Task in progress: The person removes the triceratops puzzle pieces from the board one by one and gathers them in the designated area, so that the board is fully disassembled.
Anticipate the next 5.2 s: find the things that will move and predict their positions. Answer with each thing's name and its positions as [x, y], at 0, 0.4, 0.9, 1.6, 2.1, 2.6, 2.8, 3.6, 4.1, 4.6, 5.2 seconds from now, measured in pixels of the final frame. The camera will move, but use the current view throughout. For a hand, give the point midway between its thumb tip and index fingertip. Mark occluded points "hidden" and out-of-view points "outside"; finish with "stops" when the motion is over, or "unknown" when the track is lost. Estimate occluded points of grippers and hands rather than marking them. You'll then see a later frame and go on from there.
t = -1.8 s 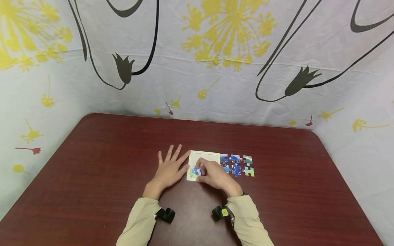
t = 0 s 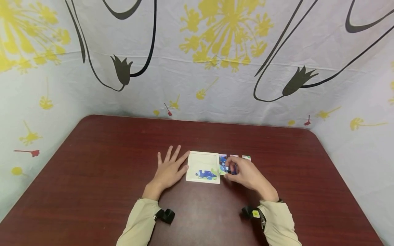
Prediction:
green and light blue corner puzzle piece: [225, 170] [225, 179] stops
dark blue edge puzzle piece: [204, 175] [204, 175] [204, 175] [204, 175] [204, 175] [204, 175] [204, 175] [203, 174] [203, 174] [223, 171] [239, 178]
right hand: [230, 172] [230, 180] [230, 182] [230, 182] [229, 180] [212, 177] [209, 176] [209, 175] [209, 174] [230, 172] [246, 179]

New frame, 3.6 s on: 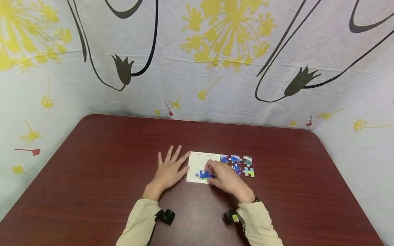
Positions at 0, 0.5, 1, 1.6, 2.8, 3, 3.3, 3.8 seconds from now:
dark blue edge puzzle piece: [204, 175] [204, 175] [224, 172] [240, 179] [238, 183] stops
right hand: [210, 176] [210, 175] [231, 172] [247, 180] [246, 183] stops

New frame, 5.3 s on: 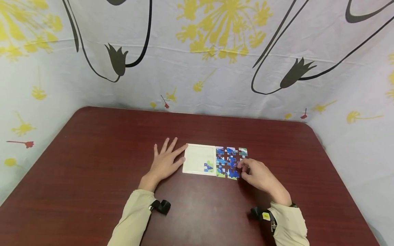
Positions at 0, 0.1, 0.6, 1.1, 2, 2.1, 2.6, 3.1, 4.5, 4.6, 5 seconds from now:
lime green and blue corner puzzle piece: [209, 167] [209, 167] [209, 167] [209, 167] [209, 167] [209, 167] [209, 167] [207, 167] [218, 163] [225, 162] [243, 167]
right hand: [243, 171] [244, 170] [222, 166] [214, 170] [214, 169] [214, 170] [216, 168] [214, 168] [224, 160] [231, 160] [250, 166]

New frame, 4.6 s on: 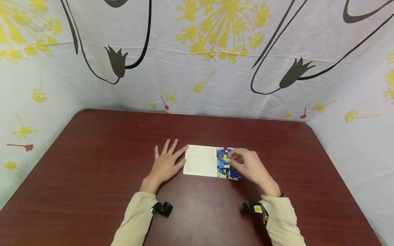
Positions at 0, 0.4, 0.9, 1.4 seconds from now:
lime green and blue corner puzzle piece: [226, 163] [244, 168] [248, 174] hidden
right hand: [232, 161] [251, 166] [255, 172] unknown

